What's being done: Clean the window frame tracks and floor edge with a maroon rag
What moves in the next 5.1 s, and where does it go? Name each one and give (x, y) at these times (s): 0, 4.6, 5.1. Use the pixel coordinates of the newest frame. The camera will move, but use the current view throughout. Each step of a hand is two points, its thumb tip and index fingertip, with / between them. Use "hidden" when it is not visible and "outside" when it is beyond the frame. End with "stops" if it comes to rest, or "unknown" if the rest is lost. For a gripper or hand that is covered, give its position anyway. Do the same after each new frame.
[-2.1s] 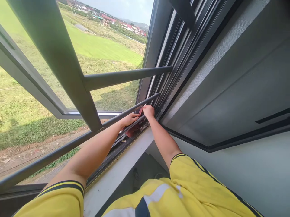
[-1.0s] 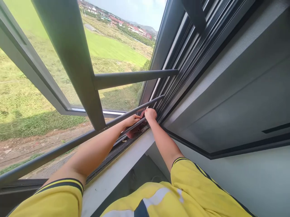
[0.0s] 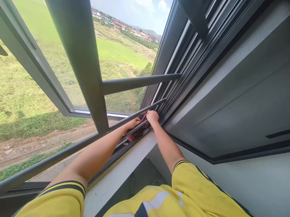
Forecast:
maroon rag: (138, 129) (143, 75) (144, 105)
left hand: (141, 121)/(142, 124) (119, 140)/(109, 141) (120, 140)/(111, 142)
right hand: (149, 114)/(148, 115) (138, 79)/(153, 76) unknown

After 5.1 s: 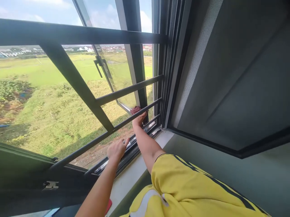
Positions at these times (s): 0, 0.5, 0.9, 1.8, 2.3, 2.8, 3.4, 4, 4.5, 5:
maroon rag: (141, 108) (148, 125) (153, 138) (145, 128) (141, 123) (141, 123) (141, 123) (141, 122) (141, 124) (142, 128)

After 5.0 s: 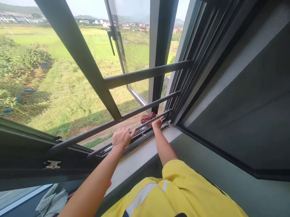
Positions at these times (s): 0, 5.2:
maroon rag: (149, 119) (170, 78)
left hand: (134, 130)/(128, 133) (172, 70)/(177, 66)

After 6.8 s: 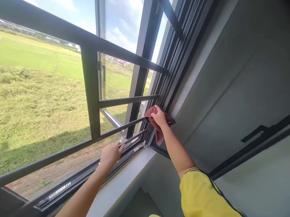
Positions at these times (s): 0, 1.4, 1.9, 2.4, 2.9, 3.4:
maroon rag: (158, 122) hidden (148, 114) (122, 144) (125, 147) outside

